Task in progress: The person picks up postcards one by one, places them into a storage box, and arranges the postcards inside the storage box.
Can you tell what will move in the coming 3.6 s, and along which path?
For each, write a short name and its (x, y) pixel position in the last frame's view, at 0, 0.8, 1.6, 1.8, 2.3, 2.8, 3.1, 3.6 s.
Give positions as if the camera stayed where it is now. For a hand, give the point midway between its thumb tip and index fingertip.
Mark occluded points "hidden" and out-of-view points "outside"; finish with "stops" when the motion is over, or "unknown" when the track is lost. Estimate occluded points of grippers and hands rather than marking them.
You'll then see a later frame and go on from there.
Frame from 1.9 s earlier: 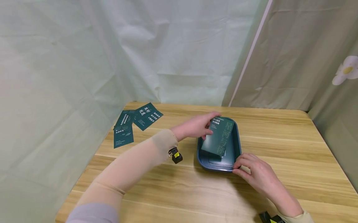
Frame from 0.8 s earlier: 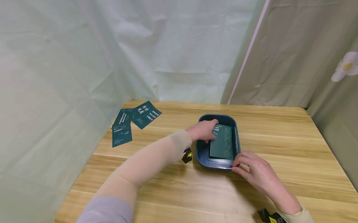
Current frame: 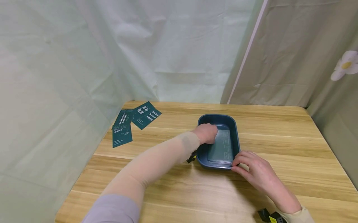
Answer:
left hand: (208, 137) (214, 140) (214, 141) (214, 141) (215, 129) (200, 119) (186, 117) (153, 119)

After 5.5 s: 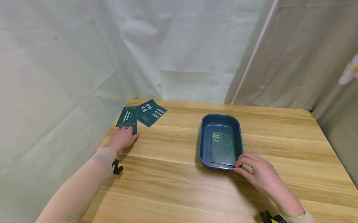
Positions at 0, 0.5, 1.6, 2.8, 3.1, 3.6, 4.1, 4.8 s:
dark green postcard with planet drawing: (128, 131) (136, 132) (159, 140) (164, 143) stops
dark green postcard with three white text lines: (152, 115) (160, 114) (169, 113) stops
left hand: (128, 131) (136, 135) (159, 145) (161, 137) (162, 138) (162, 138) (163, 137) (164, 133)

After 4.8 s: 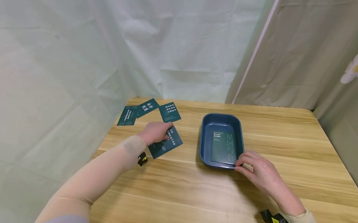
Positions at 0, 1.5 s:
dark green postcard with planet drawing: (165, 142) (187, 139)
left hand: (165, 132) (185, 125)

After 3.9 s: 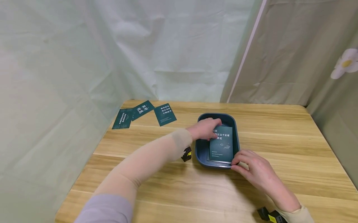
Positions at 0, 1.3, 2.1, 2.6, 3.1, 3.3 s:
left hand: (214, 132) (211, 136) (209, 122) (194, 113) (173, 113) (166, 113)

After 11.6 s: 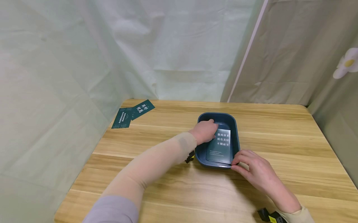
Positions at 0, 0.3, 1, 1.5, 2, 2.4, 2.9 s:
left hand: (210, 133) (210, 133) (210, 133) (210, 133) (211, 129) (200, 117) (170, 109)

